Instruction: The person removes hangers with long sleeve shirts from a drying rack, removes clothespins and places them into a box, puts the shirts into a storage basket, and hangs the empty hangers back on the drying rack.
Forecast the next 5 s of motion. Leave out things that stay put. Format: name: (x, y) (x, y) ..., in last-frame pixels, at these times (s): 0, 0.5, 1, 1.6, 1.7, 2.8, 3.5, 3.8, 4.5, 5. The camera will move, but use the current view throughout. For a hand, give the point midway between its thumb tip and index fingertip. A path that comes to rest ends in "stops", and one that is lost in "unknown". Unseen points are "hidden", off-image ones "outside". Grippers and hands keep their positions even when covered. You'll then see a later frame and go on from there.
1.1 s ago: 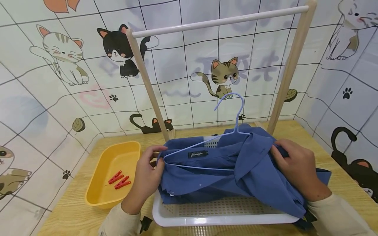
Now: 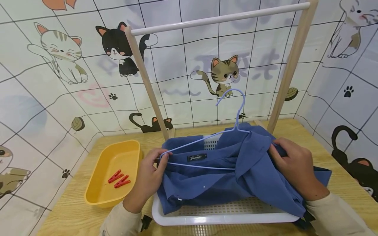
light blue wire hanger: (236, 130) (232, 128) (228, 127) (217, 125) (215, 125) (208, 124) (191, 121) (177, 118) (178, 113) (202, 111)
left hand: (172, 154) (167, 154) (163, 151) (155, 148) (153, 147) (146, 143) (126, 143) (113, 144) (112, 141) (135, 135)
right hand: (275, 144) (272, 146) (267, 149) (263, 153) (262, 153) (263, 158) (262, 158) (263, 160) (264, 155) (270, 139)

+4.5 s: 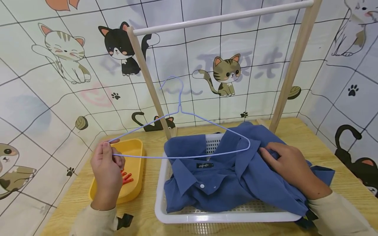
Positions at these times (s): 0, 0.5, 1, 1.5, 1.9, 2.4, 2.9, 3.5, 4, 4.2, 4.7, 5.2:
light blue wire hanger: (180, 112) (205, 111) (223, 118) (228, 117) (239, 106) (243, 101) (243, 101) (244, 101) (244, 101) (245, 100) (244, 102) (241, 104)
left hand: (115, 140) (138, 135) (155, 137) (158, 137) (167, 140) (181, 140) (181, 139) (179, 138) (182, 136) (184, 138) (189, 147) (192, 146)
right hand: (267, 154) (272, 139) (269, 143) (278, 141) (285, 137) (288, 134) (288, 134) (288, 134) (288, 134) (287, 134) (287, 134) (284, 135)

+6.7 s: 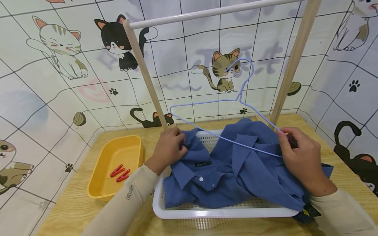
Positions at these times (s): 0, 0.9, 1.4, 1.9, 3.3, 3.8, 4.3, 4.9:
light blue wire hanger: (239, 100) (240, 100) (240, 101) (240, 100) (254, 90) (267, 83) (275, 79) (275, 79)
left hand: (185, 145) (185, 145) (186, 147) (190, 149) (197, 145) (234, 138) (252, 133) (250, 136)
right hand: (283, 132) (283, 132) (282, 132) (282, 132) (296, 127) (305, 123) (312, 121) (314, 120)

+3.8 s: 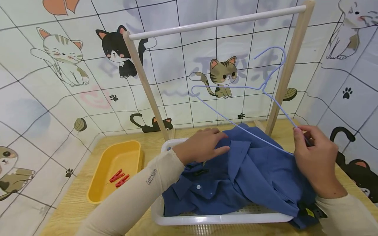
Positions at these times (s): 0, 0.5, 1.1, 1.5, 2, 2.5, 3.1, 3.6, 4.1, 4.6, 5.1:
light blue wire hanger: (262, 90) (270, 86) (270, 86) (268, 87) (266, 88) (266, 88) (262, 90) stops
left hand: (231, 143) (249, 139) (247, 141) (247, 138) (245, 133) (237, 128) (213, 152) (214, 169) (216, 174) (215, 174) (226, 157)
right hand: (299, 129) (306, 127) (308, 126) (305, 126) (304, 127) (304, 126) (300, 128) stops

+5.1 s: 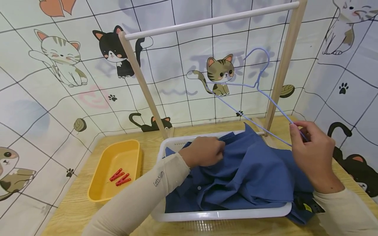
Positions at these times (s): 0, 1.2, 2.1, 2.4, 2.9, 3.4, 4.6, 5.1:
blue long sleeve shirt: (239, 172) (239, 173) (242, 175) (240, 170) (232, 168) (230, 176) (231, 180) (230, 180)
left hand: (223, 154) (261, 170) (260, 167) (249, 152) (230, 148) (229, 162) (269, 161) (278, 174)

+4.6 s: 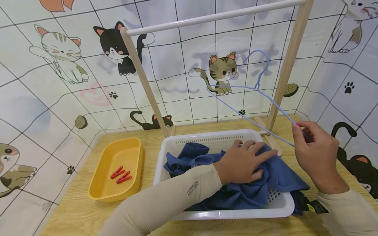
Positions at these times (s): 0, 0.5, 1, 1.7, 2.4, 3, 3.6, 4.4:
light blue wire hanger: (257, 89) (258, 89) (259, 89) (256, 90) (256, 89) (253, 91) (253, 87) (272, 42)
blue long sleeve shirt: (233, 180) (232, 180) (231, 180) (226, 177) (224, 178) (222, 178) stops
left hand: (272, 161) (281, 175) (280, 171) (255, 170) (246, 179) (254, 182) (250, 176) (178, 177)
right hand: (298, 125) (298, 125) (298, 126) (297, 126) (297, 126) (296, 127) (295, 123) (323, 74)

